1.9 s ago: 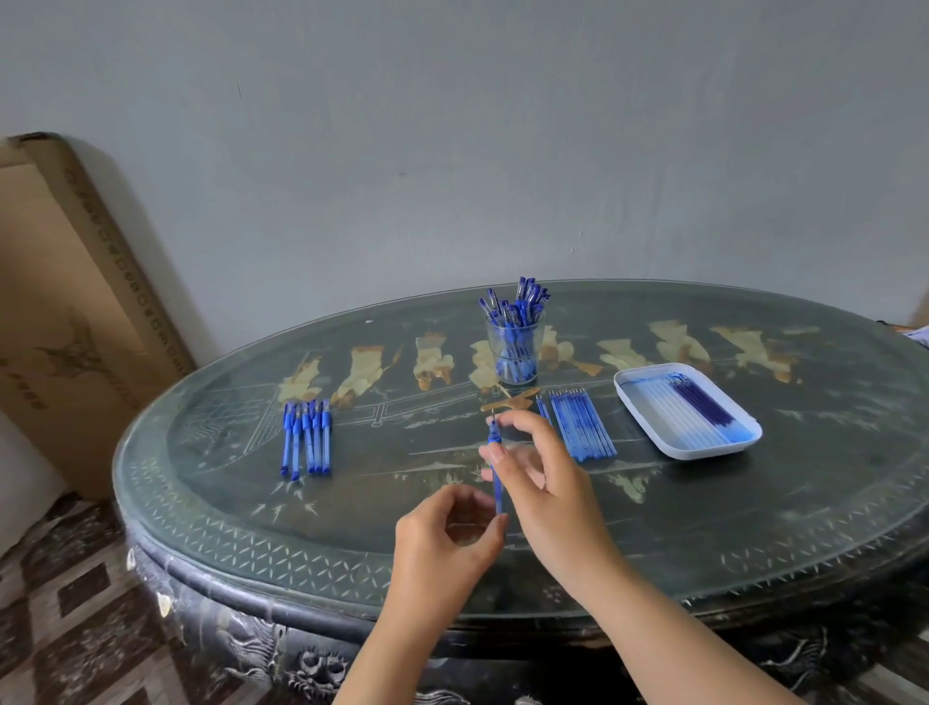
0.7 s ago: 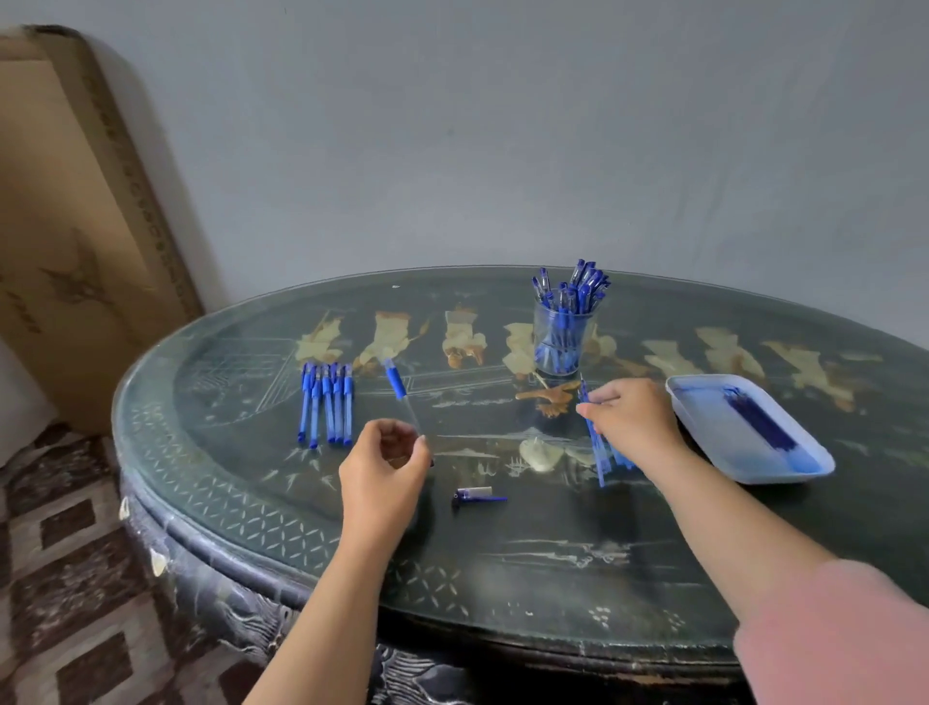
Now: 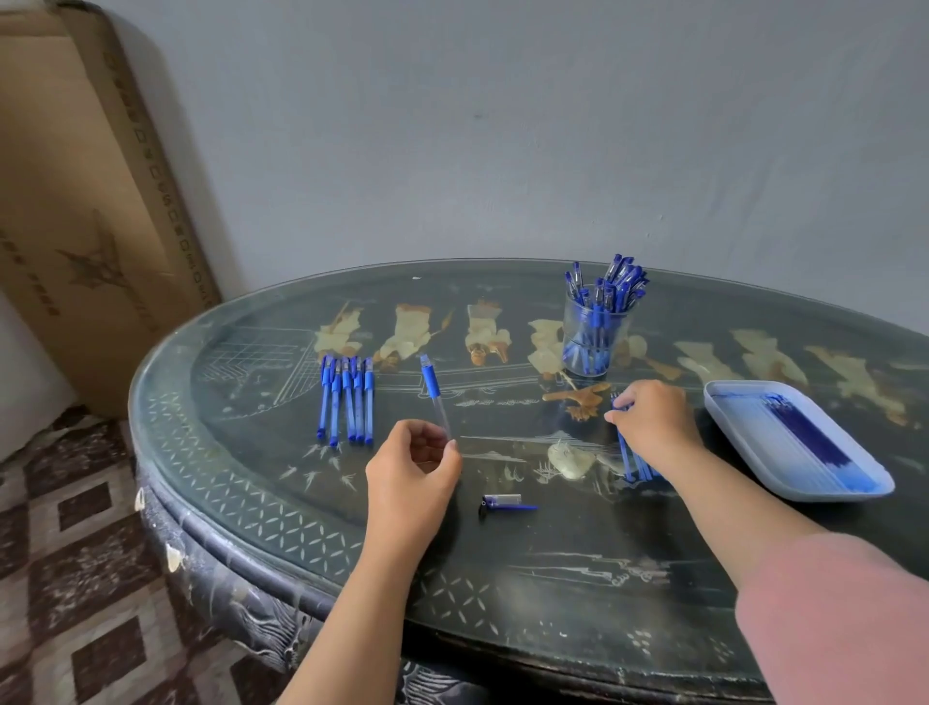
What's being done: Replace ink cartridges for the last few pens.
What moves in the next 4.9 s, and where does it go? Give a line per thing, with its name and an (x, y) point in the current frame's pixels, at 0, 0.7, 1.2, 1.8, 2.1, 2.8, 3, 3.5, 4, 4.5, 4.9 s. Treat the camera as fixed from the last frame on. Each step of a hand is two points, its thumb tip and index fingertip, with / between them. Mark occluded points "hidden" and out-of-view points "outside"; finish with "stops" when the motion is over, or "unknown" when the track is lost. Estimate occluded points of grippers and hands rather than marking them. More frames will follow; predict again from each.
blue-grip pen: (438, 403) (505, 424) (494, 431) (495, 428) (497, 427) (476, 448) (471, 449) (473, 453) (451, 439) (456, 443) (469, 446)
small metal pen tip cone: (482, 510) hidden hidden hidden hidden hidden hidden hidden (491, 502) (497, 437) (479, 395)
dark blue ink cartridge: hidden hidden hidden (793, 420) (779, 410) (529, 322) (518, 318) (482, 361) (449, 432) (456, 440) hidden
left hand: (451, 447)/(443, 441) (515, 477)/(515, 468) (506, 481)/(504, 471) (509, 479)/(506, 470) (511, 478)/(508, 469) (480, 496)/(477, 483) (474, 493)/(472, 483) (474, 499)/(470, 486) (460, 488)/(458, 479) (462, 490)/(460, 482) (468, 500)/(468, 487)
right hand: (609, 415)/(614, 413) (838, 466)/(820, 472) (832, 464)/(837, 457) (826, 462)/(827, 452) (817, 444)/(807, 439) (504, 361)/(500, 362) (496, 359)/(489, 360) (476, 404)/(472, 403) (495, 489)/(482, 469) (494, 441)/(495, 441) (484, 394)/(478, 396)

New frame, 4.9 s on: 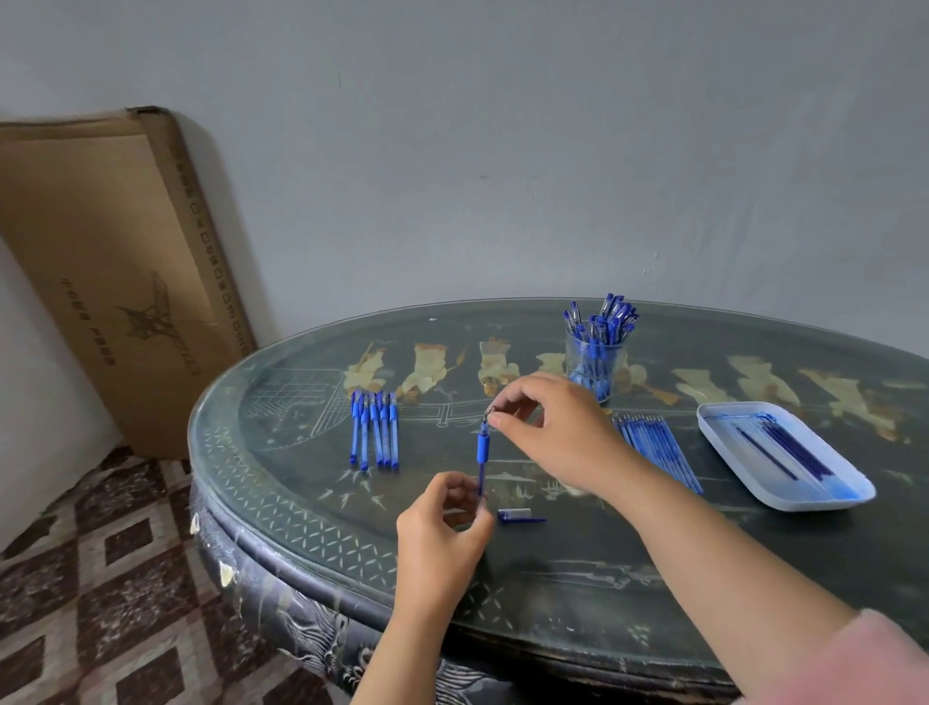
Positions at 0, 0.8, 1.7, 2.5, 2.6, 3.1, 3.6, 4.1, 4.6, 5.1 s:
blue-grip pen: (482, 464) (488, 465) (492, 466) (484, 464) (477, 458) (486, 462) (488, 454) (494, 459) (482, 457) (587, 317)
clear and blue pen cap: (520, 516) (520, 516) (520, 516) (520, 516) (520, 516) (520, 398) (494, 405) (503, 417) (488, 421) (624, 284)
left hand: (483, 511)/(482, 499) (486, 513)/(484, 502) (489, 515)/(488, 503) (487, 513)/(485, 498) (482, 508)/(479, 496) (484, 514)/(486, 497) (485, 513)/(487, 496) (489, 514)/(490, 496) (485, 508)/(482, 499) (357, 427)/(361, 421)
right hand: (492, 417)/(487, 418) (487, 428)/(481, 420) (489, 427)/(504, 433) (485, 424)/(492, 417) (496, 474)/(495, 447) (522, 400)/(515, 386) (492, 411)/(480, 399) (502, 428)/(491, 421) (482, 437)/(471, 421) (604, 305)/(620, 260)

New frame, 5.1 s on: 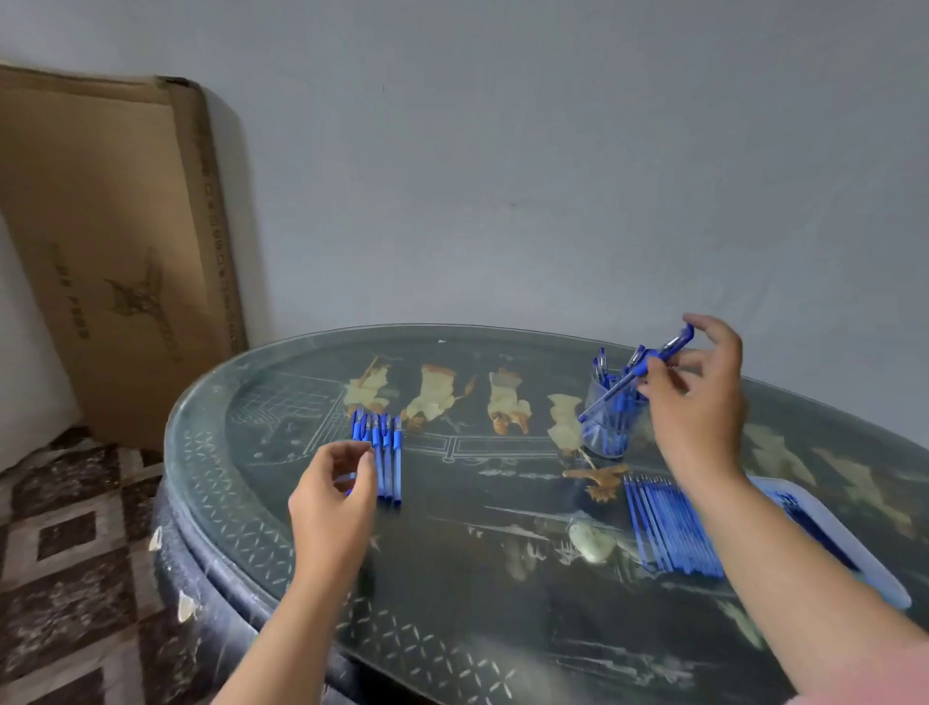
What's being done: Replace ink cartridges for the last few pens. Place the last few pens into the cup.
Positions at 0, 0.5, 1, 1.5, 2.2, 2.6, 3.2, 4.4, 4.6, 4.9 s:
blue-grip pen: (398, 461) (398, 461) (398, 461) (398, 461) (400, 454) (480, 462) (654, 625) (673, 616) stops
clear and blue pen cap: (675, 343) (655, 332) (640, 359) hidden hidden hidden hidden hidden hidden hidden
clear and blue pen cap: (398, 429) (398, 429) (398, 429) (398, 429) (395, 428) (456, 433) (598, 609) (567, 571) stops
left hand: (366, 458)/(372, 451) (328, 445)/(326, 440) (326, 447)/(326, 441) (313, 453)/(324, 442) (314, 457)/(325, 442) (341, 457)/(343, 438) (612, 631)/(623, 605) (600, 618)/(607, 574) (616, 602)/(598, 616) (620, 614)/(608, 587)
right hand: (655, 363)/(683, 319) (650, 348)/(662, 318) (642, 353)/(642, 357) (417, 453)/(417, 470) (407, 460)/(409, 485) (499, 490)/(497, 495) (639, 632)/(627, 615) (647, 623)/(638, 611) (640, 628)/(633, 619) (644, 620)/(638, 610)

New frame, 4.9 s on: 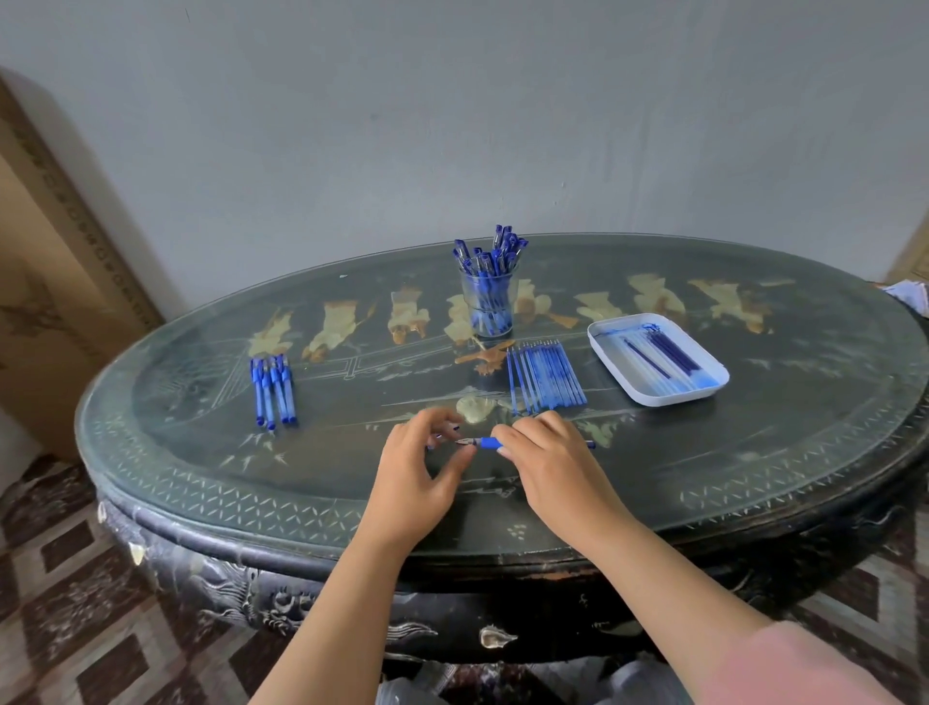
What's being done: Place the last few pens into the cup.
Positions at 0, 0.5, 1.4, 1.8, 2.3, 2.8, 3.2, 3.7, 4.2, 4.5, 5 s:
blue-grip pen: (525, 443) (525, 445) (527, 441) (527, 441) (487, 419) (484, 433) (439, 400) (370, 379) stops
small metal pen tip cone: (466, 442) (464, 444) (415, 441) hidden hidden hidden hidden (440, 452) stops
pale blue ink cartridge: hidden hidden hidden hidden (480, 397) (478, 374) (543, 266) (499, 375) (511, 379) stops
left hand: (475, 451)/(464, 435) (466, 443)/(471, 452) (420, 444)/(429, 437) (436, 458)/(437, 445) (491, 471)/(472, 444) (488, 469)/(479, 458) (451, 436)/(440, 425) (387, 402)/(377, 397) stops
right hand: (505, 452)/(498, 446) (504, 455)/(496, 444) (514, 455)/(498, 441) (511, 454)/(497, 436) (481, 415)/(476, 404) (483, 344)/(470, 353) (565, 249)/(559, 223) (494, 365)/(503, 364) (514, 362)/(521, 364) (558, 333)/(554, 335) (672, 371)/(674, 364)

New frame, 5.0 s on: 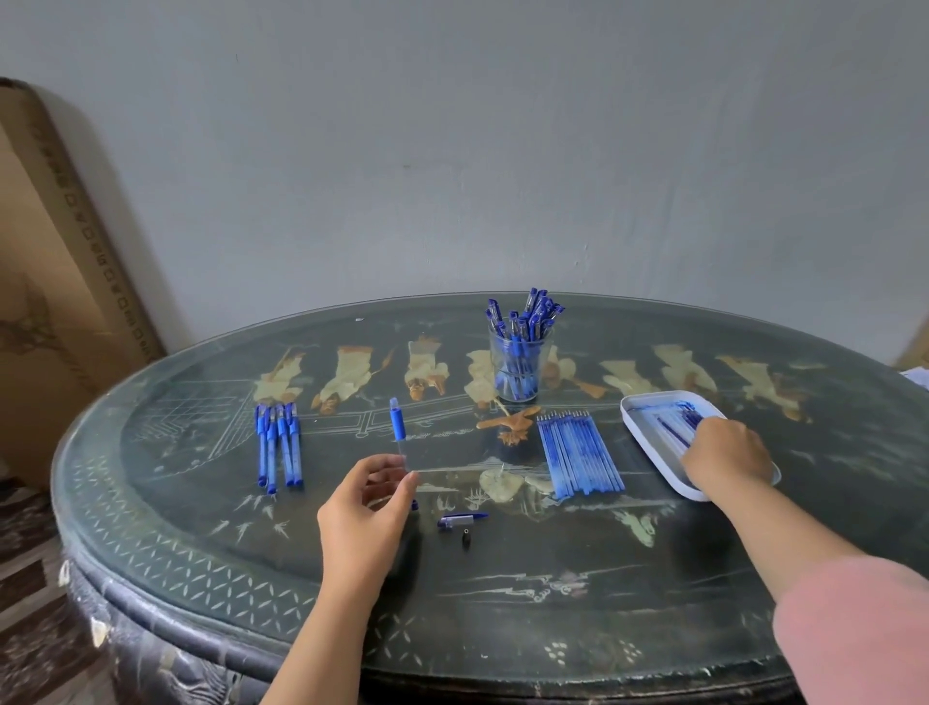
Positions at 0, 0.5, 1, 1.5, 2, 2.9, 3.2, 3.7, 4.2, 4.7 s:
blue-grip pen: (402, 446) (412, 456) stops
small metal pen tip cone: (466, 538) (466, 538) (466, 538) (466, 538) (462, 540) (415, 411) stops
dark blue ink cartridge: (679, 436) (491, 368) (454, 356) (413, 395) (413, 448) hidden hidden hidden hidden hidden
right hand: (715, 459)/(714, 450) (497, 366)/(494, 364) (450, 360)/(450, 358) (412, 411)/(414, 408) (451, 531)/(460, 542) (398, 410)/(420, 408) (398, 411)/(424, 413) (401, 409)/(403, 392) (400, 409)/(425, 390) (416, 409)/(408, 416)

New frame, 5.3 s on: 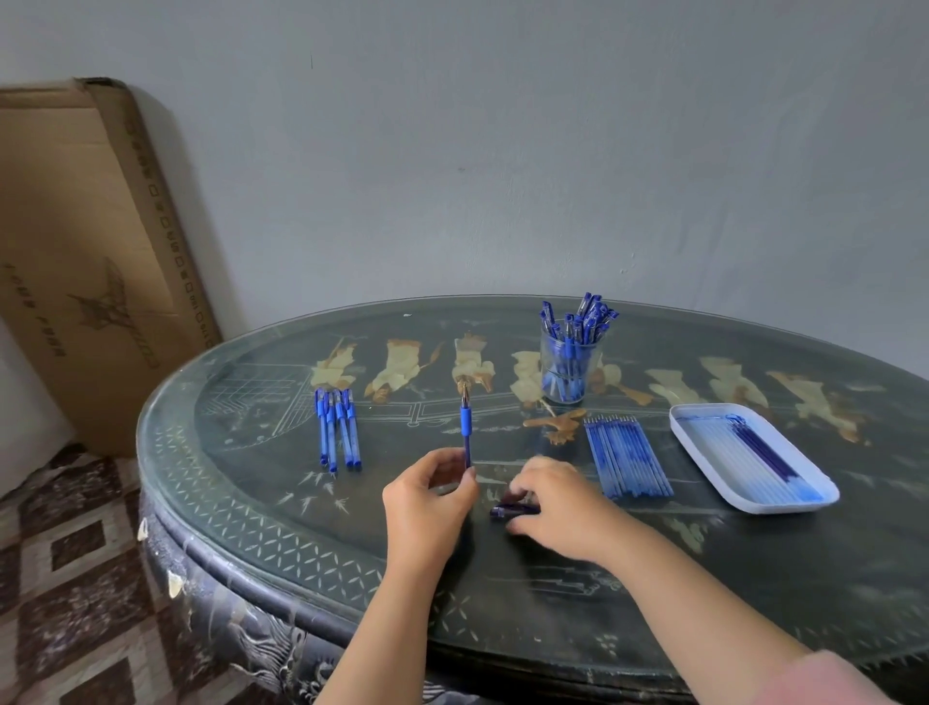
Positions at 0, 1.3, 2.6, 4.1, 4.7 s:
blue-grip pen: (467, 438) (480, 440) (587, 291) hidden hidden
blue-grip pen: (353, 429) (353, 429) (353, 429) (349, 424) (433, 404)
clear and blue pen cap: (512, 510) (489, 396) (607, 264) hidden hidden
left hand: (473, 477)/(473, 459) (479, 481)/(481, 462) (292, 408)/(295, 400) (265, 429)/(276, 420) (283, 427)/(281, 410)
right hand: (502, 525)/(499, 499) (474, 411)/(474, 409) (598, 268)/(615, 255) (363, 441)/(364, 455) (453, 434)/(449, 421)

